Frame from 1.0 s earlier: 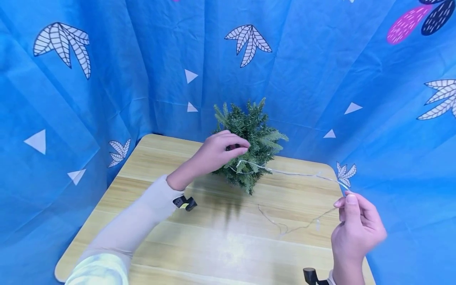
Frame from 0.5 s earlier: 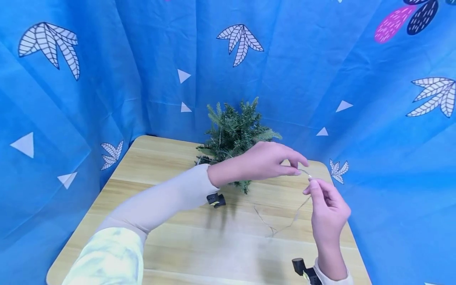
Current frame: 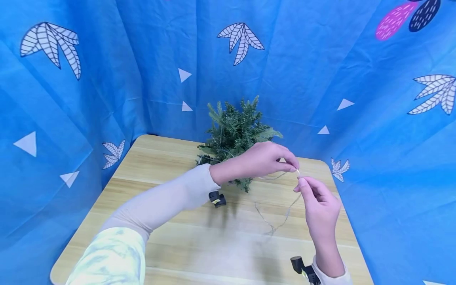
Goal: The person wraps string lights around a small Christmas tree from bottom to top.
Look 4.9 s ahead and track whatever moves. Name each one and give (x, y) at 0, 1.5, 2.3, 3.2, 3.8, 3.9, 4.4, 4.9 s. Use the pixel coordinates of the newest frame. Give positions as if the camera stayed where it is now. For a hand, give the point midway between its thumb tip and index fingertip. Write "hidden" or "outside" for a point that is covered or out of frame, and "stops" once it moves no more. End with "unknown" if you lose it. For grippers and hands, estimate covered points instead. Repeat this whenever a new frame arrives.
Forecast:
white wire string lights: (298, 173) (281, 134) (268, 152) (281, 161) (293, 155) (294, 154) (295, 149) (293, 144)
left hand: (295, 170) (276, 102) (270, 112) (285, 159) (291, 147) (293, 142) (298, 119) (297, 98)
right hand: (298, 181) (286, 181) (285, 170) (288, 166) (289, 167) (289, 168) (287, 173) (284, 174)

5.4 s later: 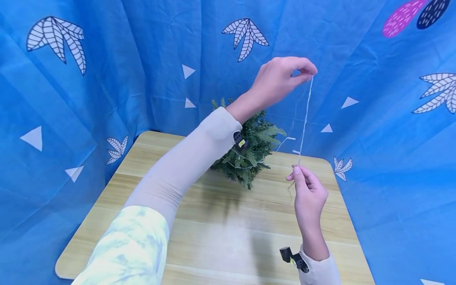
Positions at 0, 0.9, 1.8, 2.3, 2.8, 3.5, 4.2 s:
white wire string lights: (302, 139) (280, 136) (277, 130) (268, 130) (267, 127) (273, 123) (265, 126)
left hand: (312, 75) (286, 75) (270, 76) (255, 76) (245, 77) (244, 80) (230, 83)
right hand: (292, 168) (284, 165) (279, 161) (272, 161) (270, 160) (292, 151) (267, 155)

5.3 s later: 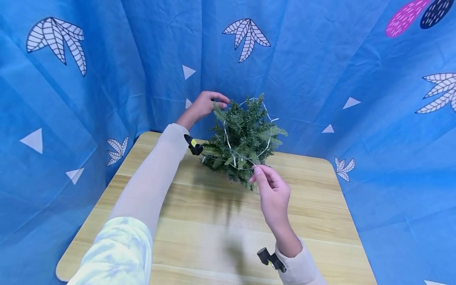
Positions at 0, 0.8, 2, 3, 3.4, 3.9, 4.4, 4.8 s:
white wire string lights: (249, 142) (247, 147) (253, 142) (256, 126) (257, 124) (260, 123) (255, 124) (252, 123)
left hand: (225, 103) (209, 102) (240, 143) (233, 133) (237, 132) (243, 127) (245, 122) (245, 116)
right hand: (252, 169) (259, 163) (279, 141) (281, 108) (270, 94) (256, 92) (249, 93) (248, 106)

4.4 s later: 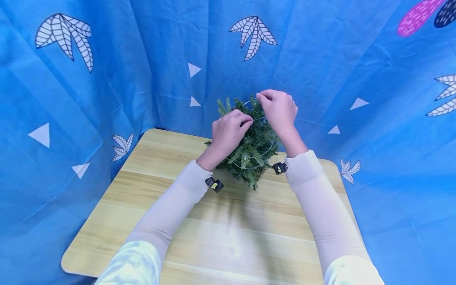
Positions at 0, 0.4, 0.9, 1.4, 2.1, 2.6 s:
left hand: (250, 121) (250, 116) (251, 112) (250, 112) (249, 115) (249, 116)
right hand: (255, 92) (254, 105) (257, 114) (260, 121) (258, 123) (255, 122)

